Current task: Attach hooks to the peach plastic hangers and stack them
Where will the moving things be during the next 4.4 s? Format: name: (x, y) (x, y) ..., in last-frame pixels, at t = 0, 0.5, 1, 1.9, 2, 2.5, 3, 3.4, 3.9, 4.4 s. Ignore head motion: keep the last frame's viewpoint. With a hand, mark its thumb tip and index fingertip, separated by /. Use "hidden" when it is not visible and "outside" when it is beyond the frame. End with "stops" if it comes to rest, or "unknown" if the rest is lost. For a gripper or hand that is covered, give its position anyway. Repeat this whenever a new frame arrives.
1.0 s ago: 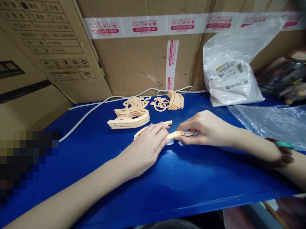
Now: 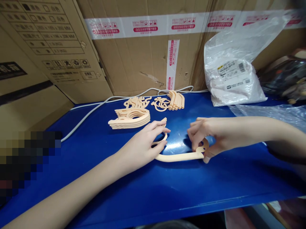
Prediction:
peach folding hanger: (175, 151) (172, 146) (171, 152) (168, 144) (168, 143) (167, 141) (168, 141) (176, 142) (180, 145) (154, 107)
left hand: (167, 141)/(172, 134) (168, 139)/(171, 129) (167, 137)/(169, 128) (169, 141)/(169, 132) (169, 141)/(170, 133) (167, 135)/(172, 129) (156, 134)/(171, 133) (176, 154)/(172, 124) (178, 161)/(176, 124) (149, 122)/(150, 88)
right hand: (203, 162)/(202, 160) (195, 139)/(183, 143) (185, 161)/(183, 161) (183, 149)/(182, 151) (181, 148)/(180, 150) (181, 141)/(178, 138) (179, 133)/(177, 133) (178, 138)/(179, 140) (181, 121)/(182, 122) (181, 113)/(182, 117)

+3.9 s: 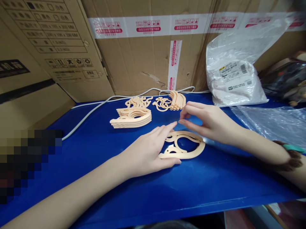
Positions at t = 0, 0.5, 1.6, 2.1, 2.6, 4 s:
peach folding hanger: (182, 145) (157, 107) (132, 112) (132, 112) (132, 112) (130, 112)
left hand: (179, 161)/(177, 124) (151, 122)/(152, 88) (126, 119)/(129, 104) (126, 119)/(129, 104) (125, 120)/(130, 104) (140, 101)/(140, 92)
right hand: (182, 122)/(184, 123) (183, 114)/(184, 118) (177, 137)/(172, 127) unknown

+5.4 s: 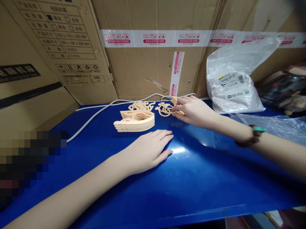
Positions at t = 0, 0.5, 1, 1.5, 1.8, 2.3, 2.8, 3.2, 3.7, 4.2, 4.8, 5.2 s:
peach plastic hook: hidden (169, 105) (172, 106) (173, 142) (173, 142) (172, 147) (167, 156) (172, 147) (172, 142) (186, 112) (182, 121) (181, 121)
peach curved hanger arm: hidden hidden hidden hidden hidden (187, 105) (186, 129) (168, 152) (166, 153) (170, 137) (162, 146) (163, 141)
right hand: (173, 114)/(173, 113) (170, 107)/(171, 108) (174, 118)/(176, 118) (176, 154)/(180, 153) (177, 152)/(182, 153) (188, 117)/(187, 116) (194, 122)/(188, 121) (177, 137)/(174, 132) (178, 138)/(179, 138) (179, 116)/(177, 129) (177, 126)/(171, 130) (176, 129)/(173, 130)

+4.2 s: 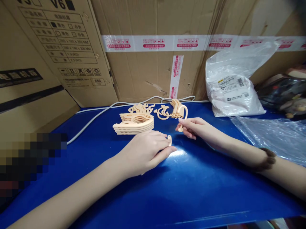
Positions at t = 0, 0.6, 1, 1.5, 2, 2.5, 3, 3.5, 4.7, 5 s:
peach plastic hook: (185, 115) (180, 124) (180, 124) (178, 125) (179, 124) (179, 124) (178, 124) (179, 128) stops
peach curved hanger arm: (169, 141) (161, 149) (161, 144) (164, 140) (166, 137) (169, 138) (168, 139) (169, 143) stops
left hand: (175, 150)/(172, 153) (164, 149)/(156, 152) (165, 145)/(159, 148) (167, 143)/(160, 150) (168, 141)/(162, 148) (170, 142)/(164, 148) (168, 143)/(163, 147) (172, 149)/(164, 151) (173, 149)/(162, 151) (172, 149)/(161, 150)
right hand: (177, 120)/(176, 132) (175, 129)/(170, 133) (175, 133)/(171, 133) (177, 131)/(171, 115) (177, 130)/(170, 116) (178, 131)/(170, 116) (178, 131)/(170, 116) (177, 136)/(170, 119) (180, 135)/(170, 118) (180, 135)/(169, 119)

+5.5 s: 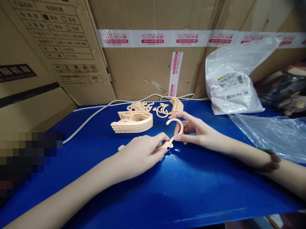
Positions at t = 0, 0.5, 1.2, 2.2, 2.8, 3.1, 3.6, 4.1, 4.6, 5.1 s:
peach plastic hook: (178, 128) (174, 129) (172, 127) (170, 127) (167, 125) (167, 126) (169, 128) stops
peach curved hanger arm: (164, 146) (155, 159) (154, 158) (152, 158) stops
peach curved hanger arm: hidden hidden (181, 104) hidden (177, 130) (176, 144) (175, 142) (175, 143) stops
left hand: (166, 148)/(168, 147) (175, 145)/(173, 148) (173, 144)/(174, 144) (171, 141)/(172, 140) (169, 138)/(170, 138) (169, 136)/(170, 138) (171, 137)/(173, 140) (170, 140)/(169, 141) stops
right hand: (176, 139)/(169, 121) (184, 108)/(183, 110) (176, 102)/(181, 105) unknown

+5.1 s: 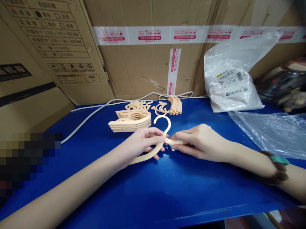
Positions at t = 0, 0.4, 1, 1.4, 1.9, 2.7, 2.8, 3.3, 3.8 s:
peach plastic hook: (167, 125) (167, 125) (167, 127) (167, 127) (166, 128) (173, 125) (173, 125) (173, 128) (174, 130)
peach curved hanger arm: (148, 156) (148, 158) (149, 157) (149, 157) (151, 158) (175, 146) (175, 143) stops
peach curved hanger arm: (175, 142) (176, 145) (178, 130) (177, 126) (173, 125) (170, 118) (170, 119) (170, 123) (170, 125)
left hand: (169, 139)/(168, 140) (172, 144)/(167, 143) (171, 145)/(168, 144) (172, 145)/(168, 144) (172, 148)/(170, 148) (170, 152)/(173, 149) (168, 148)/(170, 146) (163, 144)/(166, 145) (166, 145)/(168, 145)
right hand: (175, 147)/(174, 145) (175, 151)/(172, 147) (174, 144)/(174, 136) (175, 144)/(169, 138) (175, 145)/(167, 138) (180, 126)/(179, 128) stops

